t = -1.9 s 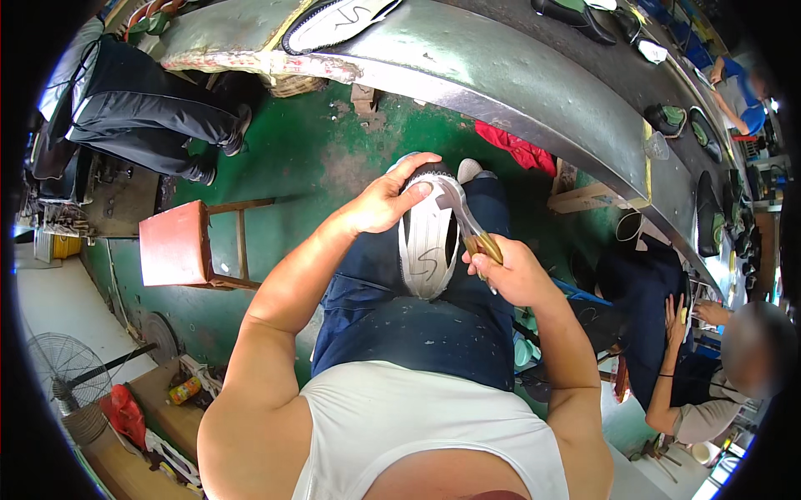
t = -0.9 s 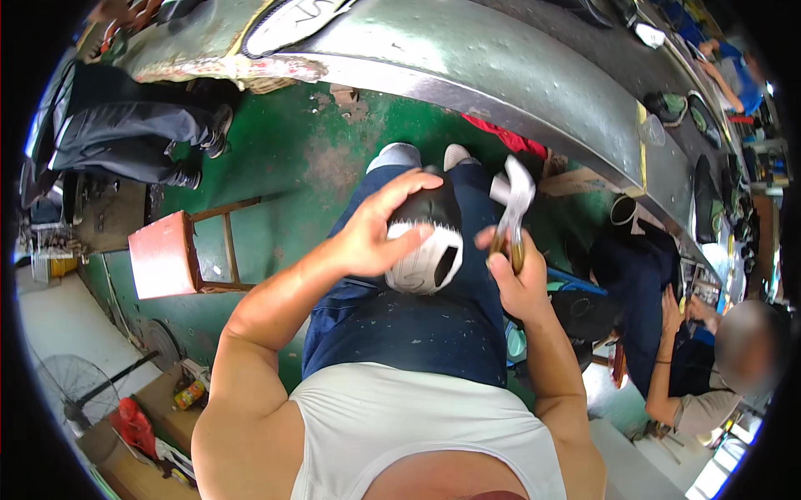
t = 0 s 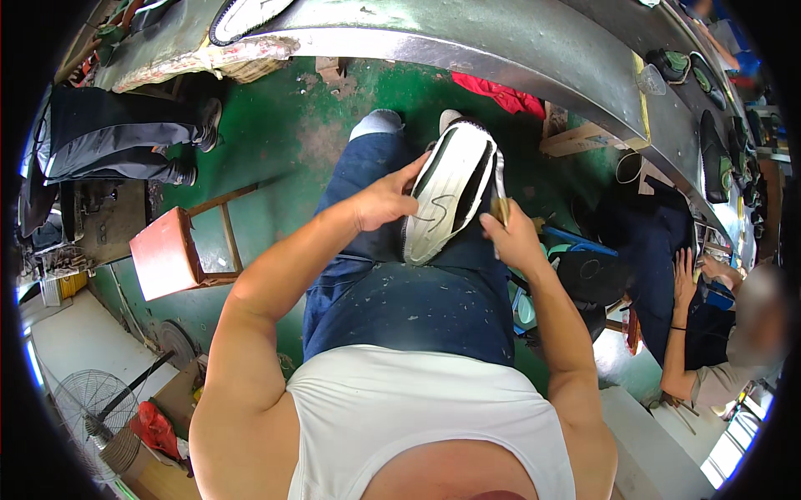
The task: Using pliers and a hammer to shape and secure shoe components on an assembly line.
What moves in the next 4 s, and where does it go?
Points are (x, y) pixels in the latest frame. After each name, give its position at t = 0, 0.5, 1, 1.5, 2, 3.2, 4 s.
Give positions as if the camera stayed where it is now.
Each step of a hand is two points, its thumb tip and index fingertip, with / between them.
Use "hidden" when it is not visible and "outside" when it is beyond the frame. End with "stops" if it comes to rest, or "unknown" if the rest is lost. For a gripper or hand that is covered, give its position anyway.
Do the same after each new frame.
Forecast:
metal lasting pliers with hammer head: (501, 194) (460, 211) (457, 209) (479, 181) (463, 181) (473, 159) (523, 208)
black shoe on green last, white insole: (448, 192) (453, 194) (439, 186) (444, 186) (442, 184) (443, 187) (466, 162)
left hand: (416, 210)/(438, 166) (429, 219)/(428, 176) (404, 167)/(412, 169) (434, 185)/(441, 154) (431, 180)/(419, 150) (434, 204)/(426, 172) (494, 143)/(481, 70)
right hand: (482, 223)/(493, 206) (492, 236)/(491, 207) (471, 238)/(473, 204) (488, 210)/(490, 206) (485, 199)/(484, 184) (481, 178)/(487, 184) (506, 229)/(503, 222)

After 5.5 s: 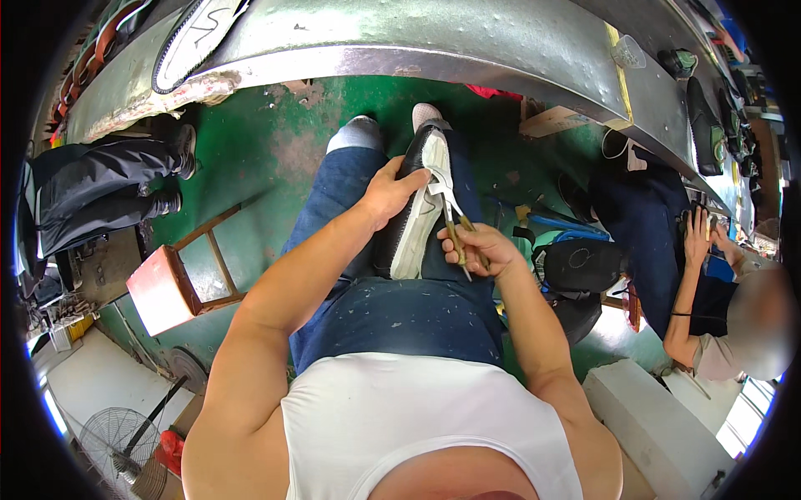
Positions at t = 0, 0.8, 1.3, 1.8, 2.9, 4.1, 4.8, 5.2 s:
metal lasting pliers with hammer head: (451, 215) (473, 171) (450, 233) (446, 267) (470, 231) (470, 219) (459, 156) (400, 169)
black shoe on green last, white insole: (416, 206) (415, 204) (420, 203) (423, 202) (402, 203) outside stops
black shoe on green last, white insole: (199, 39) (199, 39) (199, 39) (199, 39) (199, 39) (225, 16) (397, 224) (403, 249)
left hand: (430, 171)/(420, 160) (434, 176)/(416, 166) (436, 177)/(418, 162) (426, 205)/(398, 164) (414, 166)/(403, 158) outside (407, 178)/(413, 122) (436, 191)/(439, 142)
right hand: (458, 228)/(443, 233) (482, 194)/(491, 207) (466, 254)/(470, 240) (463, 287)/(472, 272) (480, 245)/(466, 258) (485, 222)/(462, 240) (435, 207)/(449, 187) (446, 177)/(437, 145)

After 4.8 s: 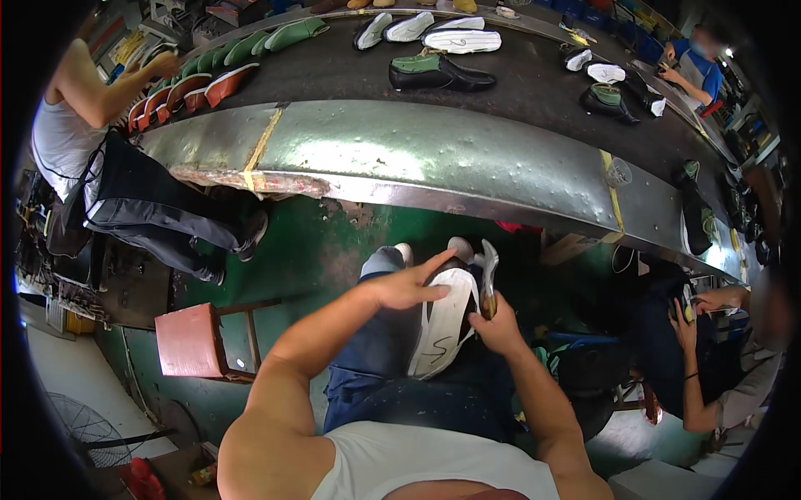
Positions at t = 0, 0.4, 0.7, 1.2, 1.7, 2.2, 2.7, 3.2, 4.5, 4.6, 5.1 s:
metal lasting pliers with hammer head: (488, 278) (446, 281) (486, 226) (449, 314) (445, 307) (484, 322) (486, 306) (499, 306) (484, 317) (488, 316) (490, 297)
black shoe on green last, white insole: (442, 320) (447, 331) (442, 318) (420, 319) (414, 319) (420, 325) (449, 321) (452, 319) (456, 313) stops
left hand: (449, 291)/(455, 249) (470, 301)/(474, 264) (449, 289)/(447, 252) (416, 283)/(417, 255) (411, 286)/(411, 256) (422, 299)/(420, 264) (437, 303)/(450, 269) (430, 334)/(444, 299) (448, 320)/(454, 291) (450, 320)/(461, 292) (455, 324)/(466, 295)
right hand: (467, 318)/(480, 302) (479, 290)/(474, 264) (473, 267)/(476, 254) (451, 338)/(441, 333) (456, 336)/(460, 323) (477, 359)/(471, 339) (461, 327)/(474, 319) (485, 333)/(496, 324) (494, 337)/(498, 327) (499, 333)/(502, 328) (492, 309)/(496, 311)

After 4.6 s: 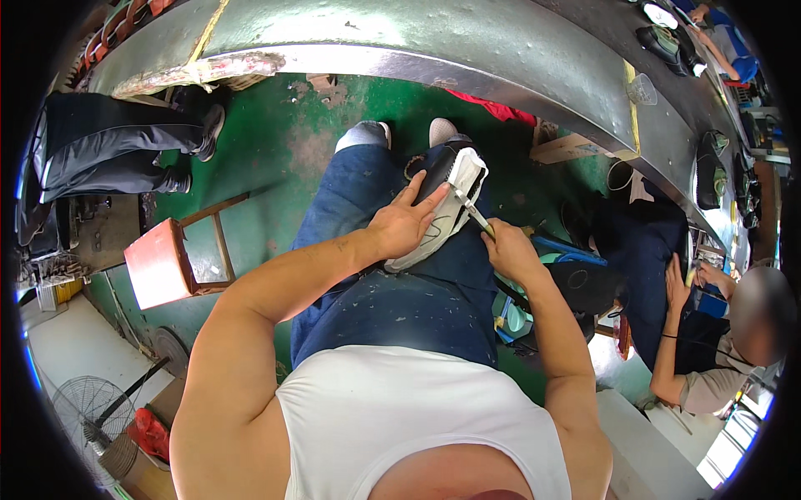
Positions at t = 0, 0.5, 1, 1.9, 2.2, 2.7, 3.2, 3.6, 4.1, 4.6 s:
metal lasting pliers with hammer head: (473, 212) (478, 192) (455, 218) (470, 229) (466, 229) (472, 235) (465, 222) (478, 207) (449, 210) (459, 228)
left hand: (429, 215)/(443, 183) (435, 220)/(450, 187) (412, 255)/(405, 197) (427, 206)/(427, 175) (420, 205)/(420, 198) (423, 202)/(421, 195) (418, 209)/(412, 212) (432, 179)/(428, 182) (428, 175)/(437, 175) (445, 173)/(440, 173)
right hand: (485, 234)/(488, 228) (479, 207)/(484, 208) (463, 245)/(468, 244) (476, 260)/(477, 239) (470, 255)/(464, 240) (476, 264)/(467, 259) (477, 247)/(477, 236) (487, 232)/(493, 238) (449, 235)/(454, 236) (461, 236)/(445, 243)

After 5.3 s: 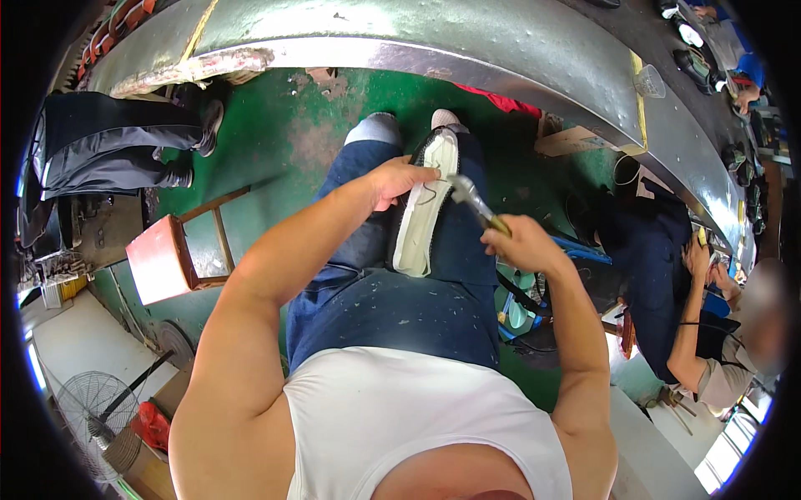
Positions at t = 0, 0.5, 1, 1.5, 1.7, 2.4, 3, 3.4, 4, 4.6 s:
metal lasting pliers with hammer head: (479, 206) (444, 227) (453, 250) (451, 279) (444, 281) (474, 233) (536, 101) outside (551, 23) outside
black shoe on green last, white insole: (422, 203) (424, 205) (434, 205) (435, 204) (433, 204) (424, 204) outside outside stops
left hand: (444, 177)/(430, 169) (440, 176)/(435, 173) (440, 198)/(431, 173) (427, 225)/(408, 180) (426, 223)/(405, 178) (426, 180)/(413, 174) outside outside outside outside
right hand: (485, 230)/(491, 236) (454, 249)/(461, 233) (470, 274)/(475, 255) (469, 298)/(469, 288) (473, 300)/(475, 287) (472, 255)/(463, 265) (543, 128)/(557, 104) (561, 21)/(572, 6) (561, 44)/(569, 18) (551, 23)/(563, 8)

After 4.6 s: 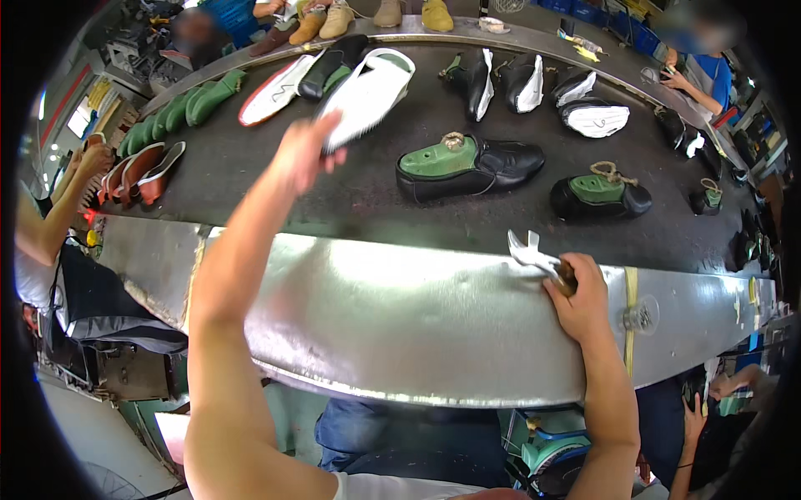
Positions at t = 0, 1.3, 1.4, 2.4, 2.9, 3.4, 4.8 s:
metal lasting pliers with hammer head: (542, 261) (421, 466) (415, 470) (470, 496) outside stops
black shoe on green last, loose white insole: (365, 99) (411, 486) (411, 485) (401, 479) (398, 479) (399, 480) (403, 472)
left hand: (338, 120)/(343, 134) outside/(397, 460) outside/(397, 459) outside/(390, 458) outside/(389, 462) (403, 497)/(389, 456) (409, 488)/(396, 451)
right hand: (549, 285)/(564, 260) (430, 478)/(446, 464) (432, 480)/(443, 466) outside/(489, 493) (421, 481)/(442, 483) (428, 496)/(427, 494) (471, 493)/outside

